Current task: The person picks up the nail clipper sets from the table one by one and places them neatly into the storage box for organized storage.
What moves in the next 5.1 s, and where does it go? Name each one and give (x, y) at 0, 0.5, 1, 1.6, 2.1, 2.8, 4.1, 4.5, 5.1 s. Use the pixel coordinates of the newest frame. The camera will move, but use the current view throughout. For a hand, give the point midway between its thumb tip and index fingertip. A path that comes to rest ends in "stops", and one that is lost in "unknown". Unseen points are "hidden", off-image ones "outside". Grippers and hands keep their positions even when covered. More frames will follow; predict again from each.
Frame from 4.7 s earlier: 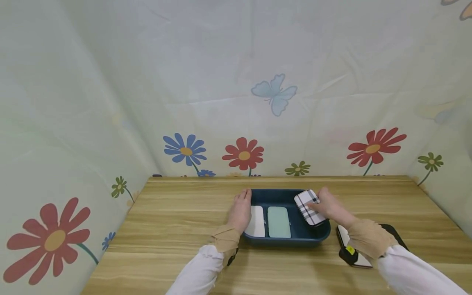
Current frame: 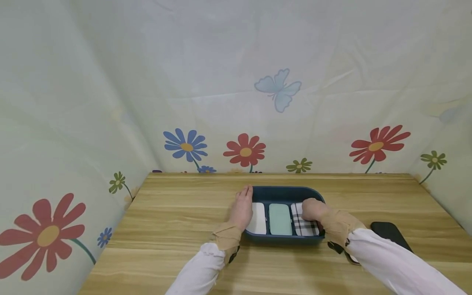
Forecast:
white nail clipper case: (354, 259) (354, 259) (354, 259) (354, 259) (354, 259) (354, 259) (354, 259) (354, 259) (375, 251)

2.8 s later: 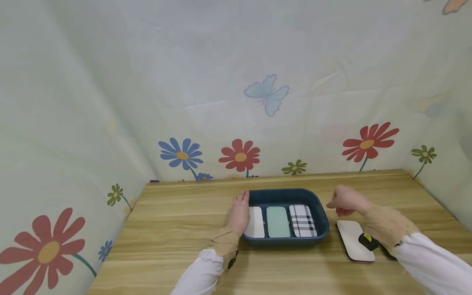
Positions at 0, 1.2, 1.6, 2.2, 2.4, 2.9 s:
right hand: (331, 207) (349, 223) unknown

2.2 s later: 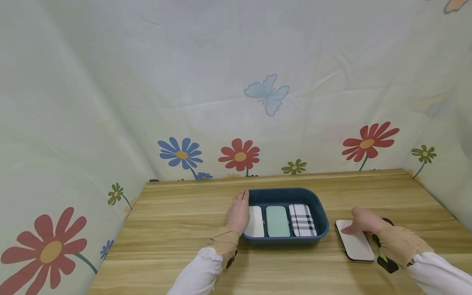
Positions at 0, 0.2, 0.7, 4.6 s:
white nail clipper case: (355, 240) (355, 240) (354, 239) (345, 213)
right hand: (349, 225) (348, 225) (348, 224) (342, 198)

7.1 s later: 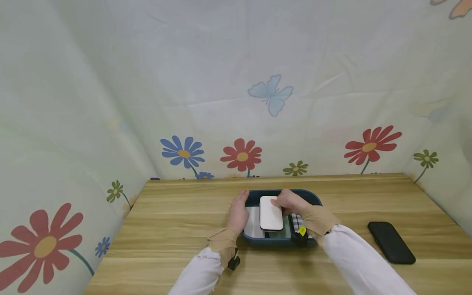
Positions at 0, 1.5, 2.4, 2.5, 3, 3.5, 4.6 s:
white nail clipper case: (271, 213) (256, 218) stops
right hand: (275, 202) (263, 205) (261, 206) (261, 206) (260, 208) (261, 209) (273, 198)

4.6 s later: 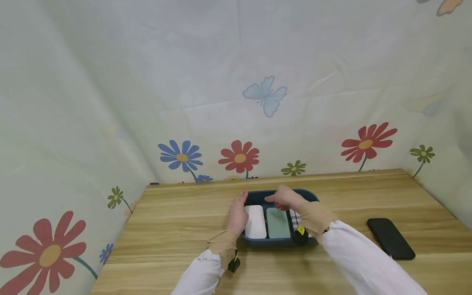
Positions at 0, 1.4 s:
right hand: (272, 199) (305, 189)

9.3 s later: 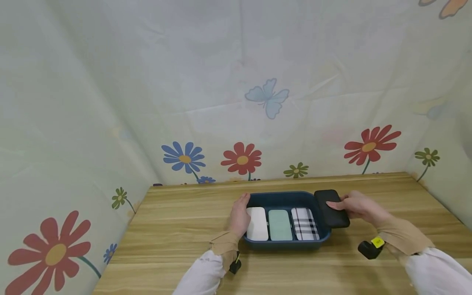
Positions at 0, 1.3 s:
black nail clipper case: (332, 209) (287, 213)
right hand: (333, 201) (289, 208)

